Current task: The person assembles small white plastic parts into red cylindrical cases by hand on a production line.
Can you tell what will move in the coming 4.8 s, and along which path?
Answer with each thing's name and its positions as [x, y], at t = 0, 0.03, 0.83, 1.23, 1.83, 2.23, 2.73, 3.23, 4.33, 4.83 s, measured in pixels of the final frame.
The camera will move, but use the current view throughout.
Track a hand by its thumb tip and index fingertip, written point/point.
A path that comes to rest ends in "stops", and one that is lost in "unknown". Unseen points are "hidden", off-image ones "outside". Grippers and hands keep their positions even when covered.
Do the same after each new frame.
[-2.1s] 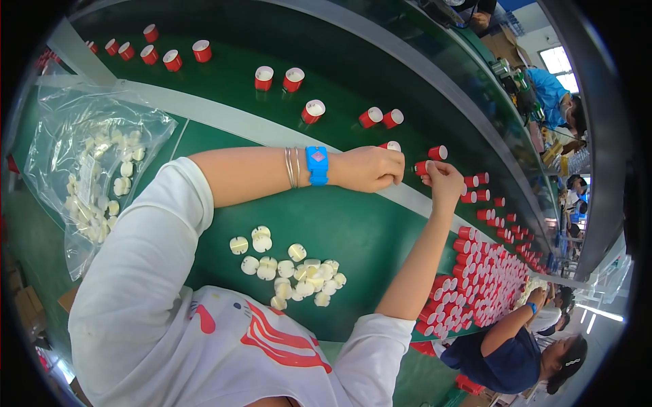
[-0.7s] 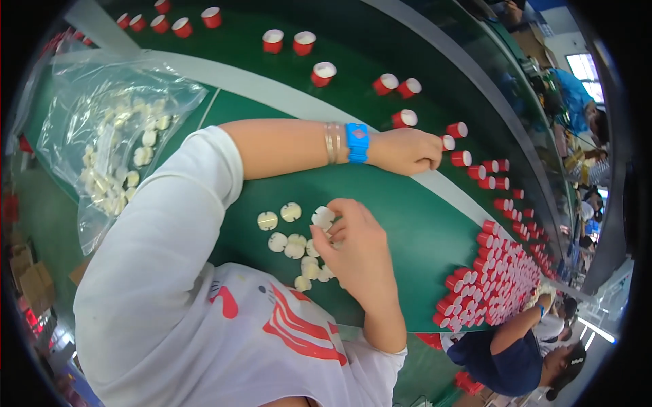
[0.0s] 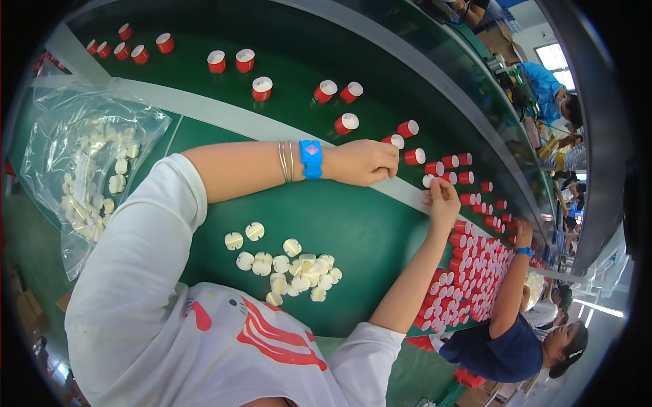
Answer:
white plastic disc: [428, 181] [427, 180] [426, 158] [422, 155] [409, 150] [356, 120] stops
white plastic disc: [255, 231] [255, 231] [255, 231] [255, 231] [255, 231] [255, 231] [430, 173] [410, 178] [394, 145] [383, 140]
left hand: [381, 171]/[387, 177] [381, 171]/[387, 177] [382, 173]/[385, 177] [385, 174]/[388, 178] [394, 178]/[395, 180] [391, 176]/[394, 178] [389, 179]/[390, 181] [387, 175]/[390, 178] [372, 202]/[370, 205] [373, 202]/[370, 205]
right hand: [435, 181]/[434, 178] [433, 179]/[433, 177] [431, 156]/[431, 159] [424, 150]/[424, 154] [425, 147]/[432, 149] [261, 239]/[269, 224] [439, 173]/[433, 171] [417, 176]/[409, 178] [403, 140]/[405, 138] [386, 136]/[388, 137]

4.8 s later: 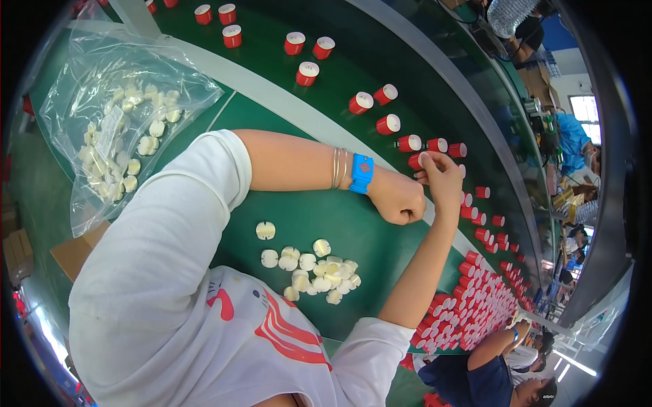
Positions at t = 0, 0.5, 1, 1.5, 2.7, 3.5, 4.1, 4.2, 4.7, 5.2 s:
white plastic disc: [424, 160] [420, 152] [420, 150] [355, 99] stops
white plastic disc: [265, 231] [265, 231] [265, 231] [260, 230] [453, 195] [426, 163] hidden hidden hidden hidden
left hand: [403, 216]/[399, 219] [404, 215]/[400, 216] [409, 221]/[404, 218] [413, 224]/[410, 221] [424, 185]/[437, 174] [417, 146]/[431, 141] [417, 145]/[428, 144] [418, 143]/[428, 143] [421, 143]/[429, 139] [428, 149]/[436, 147]
right hand: [426, 157]/[426, 157] [418, 147]/[418, 147] [416, 146]/[419, 143] [283, 247]/[272, 234] [461, 197]/[461, 193] [429, 159]/[435, 160] [421, 152]/[425, 157] [421, 152]/[426, 154] [427, 146]/[431, 146] [214, 254]/[210, 244]

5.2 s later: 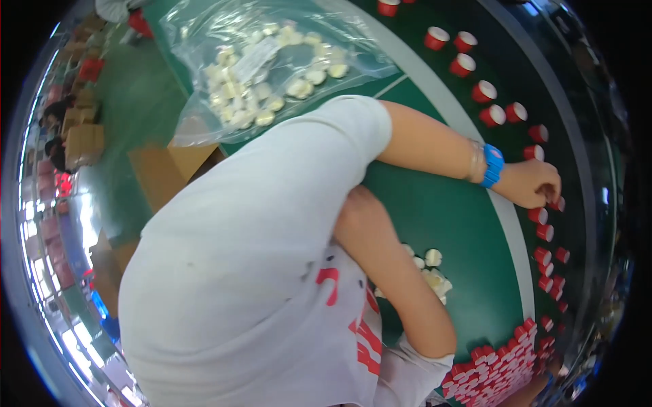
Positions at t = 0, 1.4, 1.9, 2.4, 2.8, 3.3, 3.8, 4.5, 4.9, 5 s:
white plastic disc: hidden [544, 187] [526, 173] [520, 164] [516, 154] [542, 245] [514, 256] [510, 259] stops
red cylindrical case: hidden [529, 160] [529, 160] [529, 160] [517, 143] [548, 227] [530, 254] [525, 259] stops
left hand: [543, 200]/[550, 201] [492, 263]/[490, 263] [493, 266]/[491, 265] [492, 268]/[490, 270] [498, 267]/[496, 268] [516, 244]/[530, 229] [510, 255]/[522, 250] [507, 254]/[517, 251] [500, 255]/[521, 250] [500, 255]/[520, 251]
right hand: [331, 217]/[330, 206] [551, 188]/[555, 182] [532, 172]/[534, 171] [522, 161]/[524, 165] [520, 152]/[518, 153] [550, 247]/[548, 246] [517, 262]/[517, 259] [514, 261]/[512, 262] stops

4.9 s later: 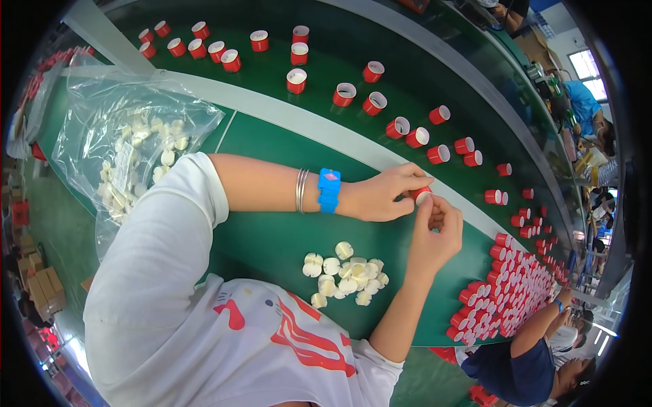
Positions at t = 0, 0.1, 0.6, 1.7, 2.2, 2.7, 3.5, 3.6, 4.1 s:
white plastic disc: [424, 198] [424, 198] [424, 197] hidden hidden hidden [425, 204] [423, 185] [403, 73]
red cylindrical case: [421, 193] [421, 194] [422, 193] [424, 196] hidden hidden [423, 202] [418, 203] [400, 74]
left hand: [411, 200]/[433, 182] [412, 201]/[433, 183] [419, 201]/[431, 189] [418, 200]/[425, 202] [418, 199]/[420, 203] [413, 201]/[425, 196] [414, 207]/[425, 197] [409, 211]/[428, 197] [405, 92]/[408, 75]
right hand: [426, 200]/[430, 201] [427, 200]/[432, 200] [428, 198]/[430, 187] [426, 199]/[427, 193] [421, 198]/[425, 193] [420, 201]/[427, 201] [420, 203]/[426, 200] [413, 206]/[421, 204] [441, 184]/[441, 175]

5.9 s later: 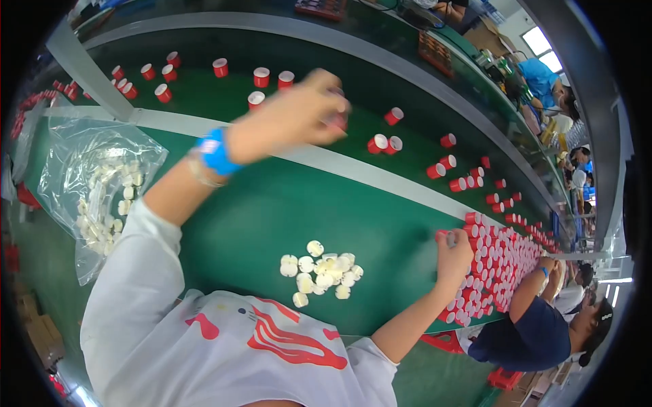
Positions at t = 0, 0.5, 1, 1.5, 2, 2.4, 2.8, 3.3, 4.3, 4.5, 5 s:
red cylindrical case: [336, 123] [468, 215] hidden hidden hidden hidden hidden hidden hidden hidden hidden
red cylindrical case: [270, 110] [270, 110] [270, 110] [304, 97] [409, 183] [459, 230] hidden hidden hidden hidden hidden
red cylindrical case: [392, 146] [392, 146] [373, 137] [357, 131] [449, 246] [459, 259] hidden hidden hidden hidden hidden
red cylindrical case: [436, 171] [436, 171] [436, 171] [436, 171] [436, 171] [436, 171] [403, 155] [382, 127] [387, 158] [390, 160] [396, 180]
white plastic disc: hidden hidden hidden hidden hidden hidden hidden hidden [395, 222] [393, 223] [406, 193]
left hand: [325, 130]/[327, 114] [459, 247]/[469, 235] [391, 151]/[398, 132] [293, 101]/[307, 88] [402, 191]/[414, 178] [442, 255]/[459, 240] [398, 163]/[402, 133] [404, 141]/[400, 129] [392, 183]/[406, 162] [393, 184]/[404, 163] [391, 199]/[405, 186]
right hand: [436, 234]/[448, 227] [466, 247]/[475, 239] [473, 222]/[477, 221] [369, 144]/[370, 116] [439, 249]/[456, 238] [445, 258]/[467, 249] [448, 232]/[454, 226] [327, 247]/[329, 238] [406, 218]/[412, 206] [400, 223]/[406, 215] [413, 200]/[407, 200]

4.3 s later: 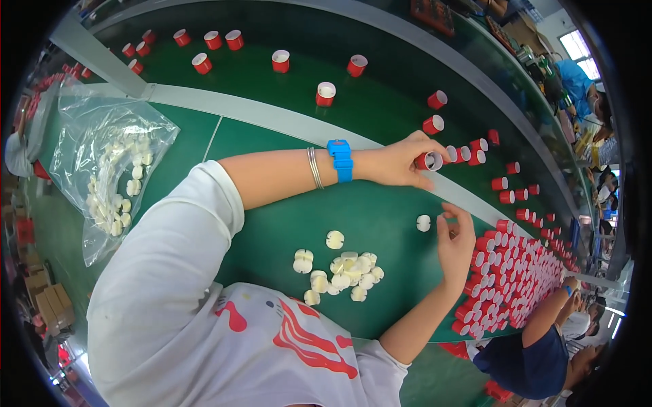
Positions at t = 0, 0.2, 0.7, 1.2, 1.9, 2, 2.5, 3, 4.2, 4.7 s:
red cylindrical case: [429, 161] [431, 163] [433, 187] [430, 195] [371, 88] [368, 86] [355, 81] stops
white plastic disc: [424, 223] [422, 223] [440, 195] [431, 198] [372, 85] [369, 83] [357, 77] stops
red cylindrical case: [433, 124] [433, 124] [433, 124] [433, 124] [433, 124] [433, 124] [419, 125] [427, 183] [420, 197] [343, 79]
white plastic disc: [335, 239] [335, 239] [335, 239] [335, 239] [332, 237] [338, 232] [358, 209] [440, 192] [420, 198] [347, 75]
left hand: [426, 180]/[444, 159] [427, 181]/[441, 160] [423, 197]/[440, 186] [419, 202]/[435, 194] [375, 97]/[368, 80] [378, 97]/[372, 75] [413, 141]/[419, 118] [419, 198]/[435, 178] [416, 203]/[432, 194] [363, 107]/[366, 92]
right hand: [436, 220]/[444, 207] [429, 224]/[437, 217] [446, 202]/[440, 201] [435, 193]/[433, 200] [338, 237]/[348, 225] [349, 235]/[357, 226] [365, 221]/[370, 208] [442, 201]/[444, 193] [426, 192]/[427, 197] [324, 257]/[332, 242]

